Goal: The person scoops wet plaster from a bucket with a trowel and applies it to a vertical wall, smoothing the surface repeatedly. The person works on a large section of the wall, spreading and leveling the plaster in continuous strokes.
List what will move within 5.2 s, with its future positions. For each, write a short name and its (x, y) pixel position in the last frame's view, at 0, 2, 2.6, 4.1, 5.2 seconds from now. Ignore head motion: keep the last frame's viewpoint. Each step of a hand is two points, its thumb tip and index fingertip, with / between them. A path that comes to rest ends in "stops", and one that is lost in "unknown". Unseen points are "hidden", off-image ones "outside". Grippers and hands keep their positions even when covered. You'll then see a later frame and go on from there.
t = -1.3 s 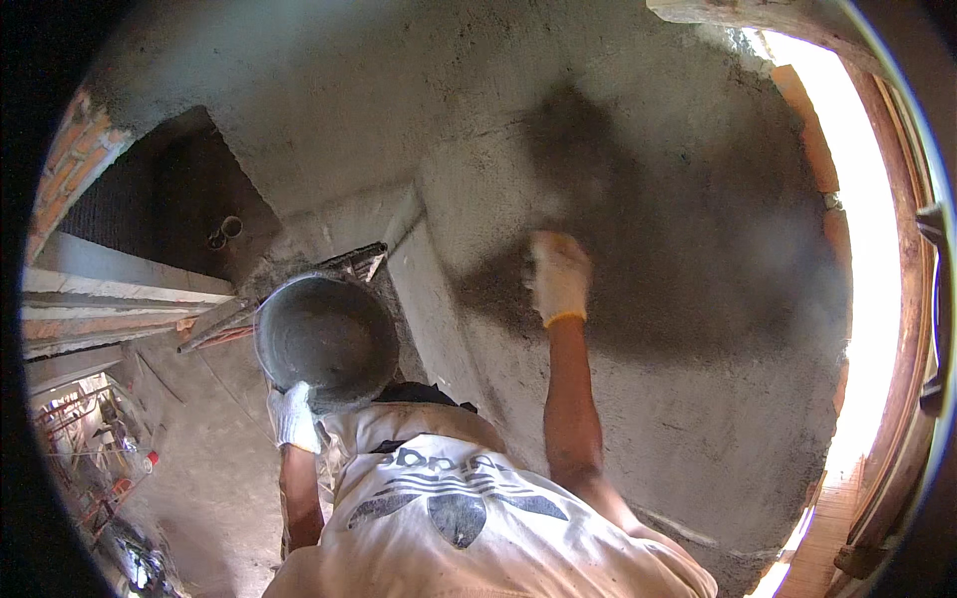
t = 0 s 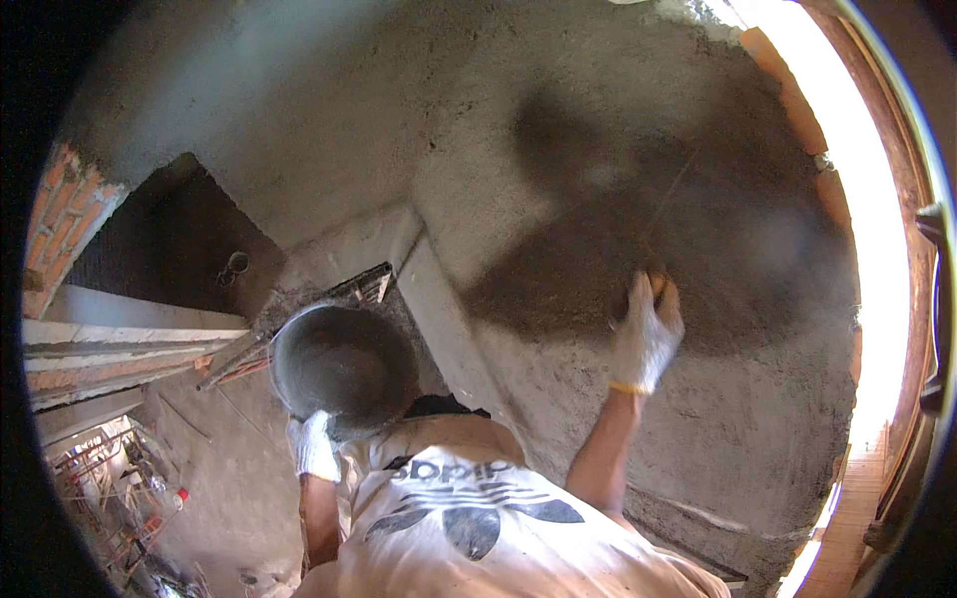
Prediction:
black plaster bucket: (344, 368) (358, 365) (364, 358) (325, 373) (349, 368)
trowel with wooden handle: (653, 232) (392, 376) (440, 322) (677, 269) (463, 537)
left hand: (320, 407)/(312, 392) (339, 410)/(333, 400) (339, 399)/(333, 379) (300, 411)/(294, 396) (313, 391)/(320, 392)
right hand: (632, 269)/(636, 268) (461, 397)/(466, 377) (503, 366)/(502, 347) (650, 292)/(656, 288) (442, 560)/(442, 558)

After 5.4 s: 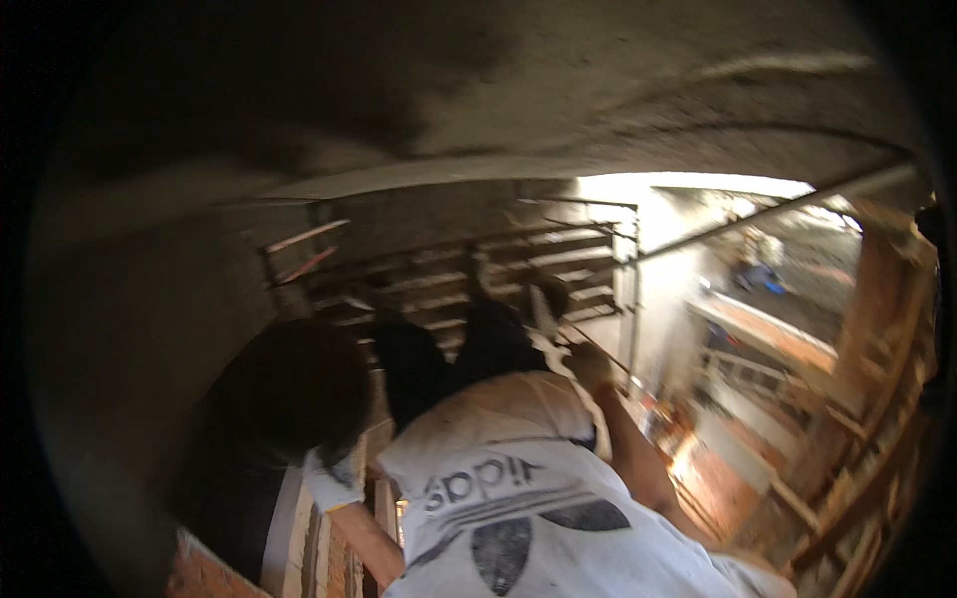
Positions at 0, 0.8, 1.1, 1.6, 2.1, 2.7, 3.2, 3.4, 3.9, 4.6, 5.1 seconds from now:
black plaster bucket: (292, 392) (406, 349) (416, 327) (411, 302) (391, 345) (376, 391) (393, 463) (397, 477) (402, 487) (402, 493) (366, 459)
trowel with wooden handle: (544, 318) (548, 298) (499, 310) (468, 297) (398, 456) stops
long metal straightedge: (748, 221) (748, 221) (748, 221) (748, 221) (780, 196) (511, 138) (101, 298) (76, 291) (86, 258) (76, 193) (150, 225)
left hand: (311, 446)/(318, 432) (424, 437)/(404, 418) (399, 399)/(400, 387) (417, 402)/(401, 385) (439, 422)/(417, 413) (409, 434)/(409, 423) (440, 485)/(437, 476) (444, 495)/(441, 489) (450, 503)/(444, 500) (379, 448)/(379, 442) (375, 424)/(373, 418)
right hand: (565, 361)/(568, 355) (589, 341)/(595, 335) (580, 383)/(571, 367) (551, 359)/(543, 323) (800, 206)/(802, 190) (597, 244)/(596, 193) (121, 368)/(126, 283) (85, 346)/(95, 278) (81, 300)/(100, 245) (84, 227)/(97, 195) (303, 209)/(306, 203)

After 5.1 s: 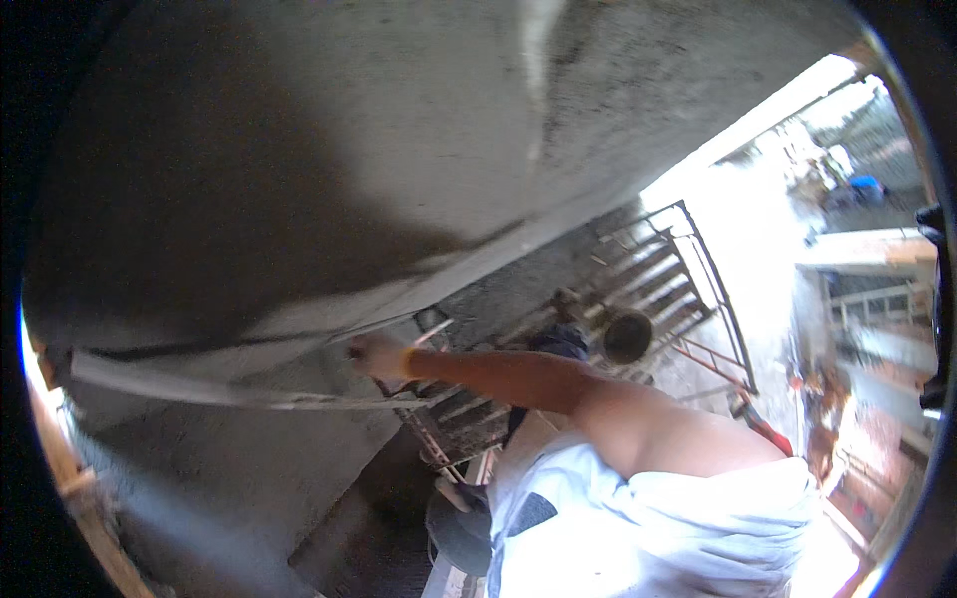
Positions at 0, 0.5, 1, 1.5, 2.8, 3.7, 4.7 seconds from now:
black plaster bucket: (461, 531) (431, 428) (524, 365) (607, 331) (638, 332) (647, 339) (650, 341)
trowel with wooden handle: (456, 498) (456, 498) (456, 498) (632, 300) (626, 292) (633, 336) (630, 285)
left hand: (464, 502)/(464, 498) (460, 470)/(455, 464) (556, 408)/(547, 402) (645, 363)/(625, 365) (665, 356)/(636, 369) (663, 369)/(635, 385) (668, 380)/(620, 395)
right hand: (354, 363)/(357, 356) (740, 315)/(742, 317) (613, 237)/(598, 219) (659, 277)/(631, 294) (638, 270)/(624, 268) (685, 295)/(673, 285) (675, 262)/(658, 258)

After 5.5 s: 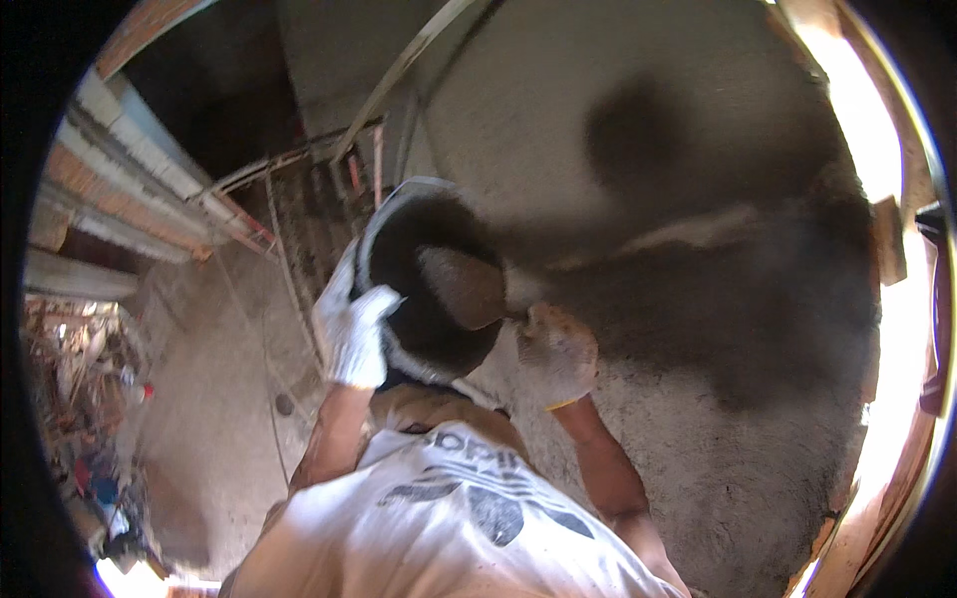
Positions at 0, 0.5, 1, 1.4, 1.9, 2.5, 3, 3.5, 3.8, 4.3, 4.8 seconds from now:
black plaster bucket: (426, 284) (386, 285) (440, 286) (479, 287) (400, 284) (388, 281) (483, 282) (422, 275) (377, 289) (435, 275) (419, 267)
trowel with wooden handle: (474, 295) (670, 166) (481, 306) (491, 324) (451, 281) (659, 251) (484, 317) (451, 291) (518, 247) (492, 281) (465, 276)
left hand: (388, 294)/(366, 242) (338, 300)/(322, 261) (400, 287)/(381, 237) (445, 283)/(435, 223) (355, 285)/(336, 240) (348, 288)/(328, 244) (451, 273)/(441, 218) (376, 281)/(355, 238) (339, 299)/(311, 267) (405, 280)/(386, 227) (378, 278)/(352, 232)
right hand: (514, 337)/(523, 325) (650, 241)/(654, 239) (517, 333)/(519, 315) (517, 332)/(521, 317) (519, 324)/(533, 305) (661, 325)/(682, 307) (519, 327)/(521, 308) (501, 326)/(514, 307) (541, 273)/(546, 267) (524, 307)/(529, 296) (513, 322)/(526, 307)

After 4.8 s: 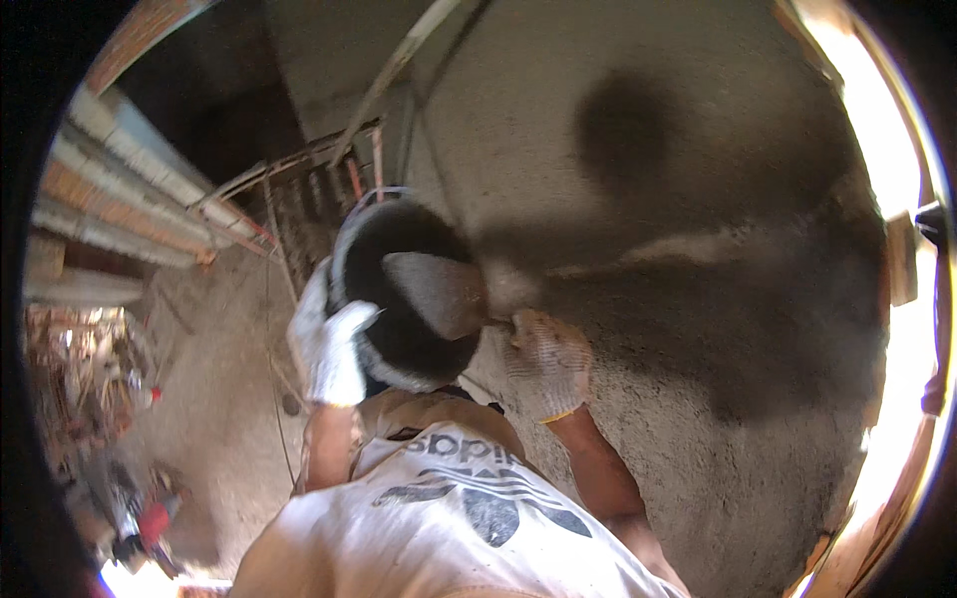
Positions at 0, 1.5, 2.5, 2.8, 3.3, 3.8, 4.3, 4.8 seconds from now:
black plaster bucket: (405, 293) (426, 308) (402, 312) (452, 304) (399, 298) (330, 323) (407, 279) (411, 268)
trowel with wooden handle: (453, 299) (440, 342) (473, 309) (467, 316) (446, 309) (591, 265) (442, 271) (435, 297)
left hand: (363, 307)/(337, 259) (391, 308)/(370, 256) (365, 311)/(339, 268) (423, 297)/(406, 246) (361, 303)/(334, 262) (297, 331)/(270, 305) (378, 268)/(355, 230) (365, 264)/(334, 230)
right hand: (503, 345)/(517, 329) (478, 368)/(486, 349) (537, 324)/(549, 299) (505, 330)/(507, 315) (482, 346)/(495, 340) (582, 288)/(596, 286) (469, 280)/(470, 266) (477, 325)/(485, 303)

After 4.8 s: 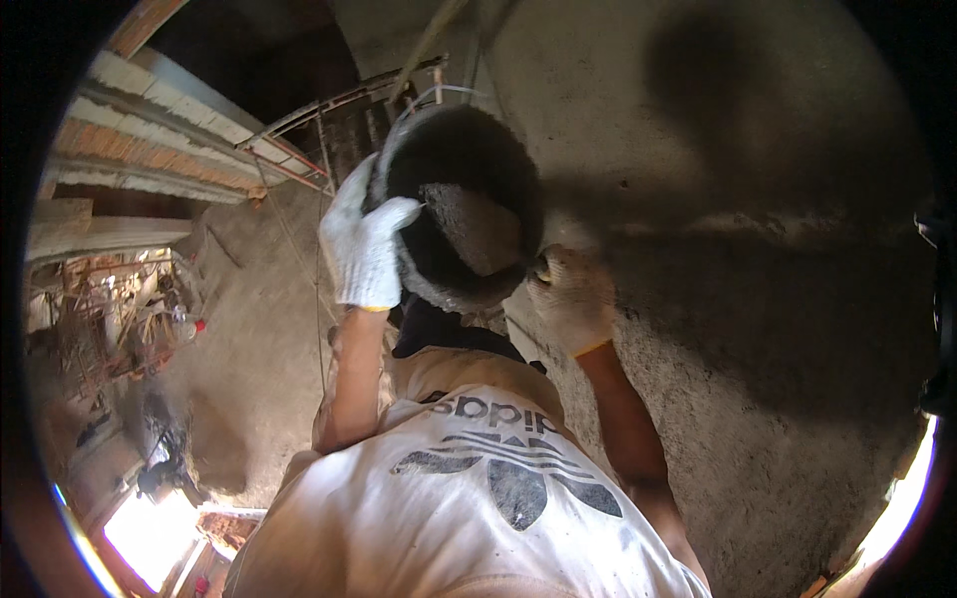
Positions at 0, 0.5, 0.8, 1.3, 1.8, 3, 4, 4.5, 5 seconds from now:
black plaster bucket: (459, 205) (350, 258) (340, 261) (394, 253) (415, 248) (358, 261) (439, 212) (346, 265) (368, 273)
trowel with wooden handle: (486, 239) (503, 254) (607, 187) (632, 219) (473, 224) (504, 247) (454, 265) (459, 278) (450, 252)
left hand: (406, 198)/(374, 160) (307, 272)/(279, 251) (303, 275)/(275, 254) (347, 263)/(323, 233) (380, 254)/(354, 216) (323, 274)/(299, 250) (405, 219)/(386, 176) (314, 279)/(293, 260) (338, 289)/(315, 265)
right hand: (530, 275)/(541, 252) (527, 270)/(521, 263) (602, 228)/(613, 230) (596, 268)/(611, 258) (512, 271)/(511, 252) (520, 262)/(523, 265) (487, 286)/(497, 274) (497, 296)/(492, 288) (481, 284)/(489, 287)

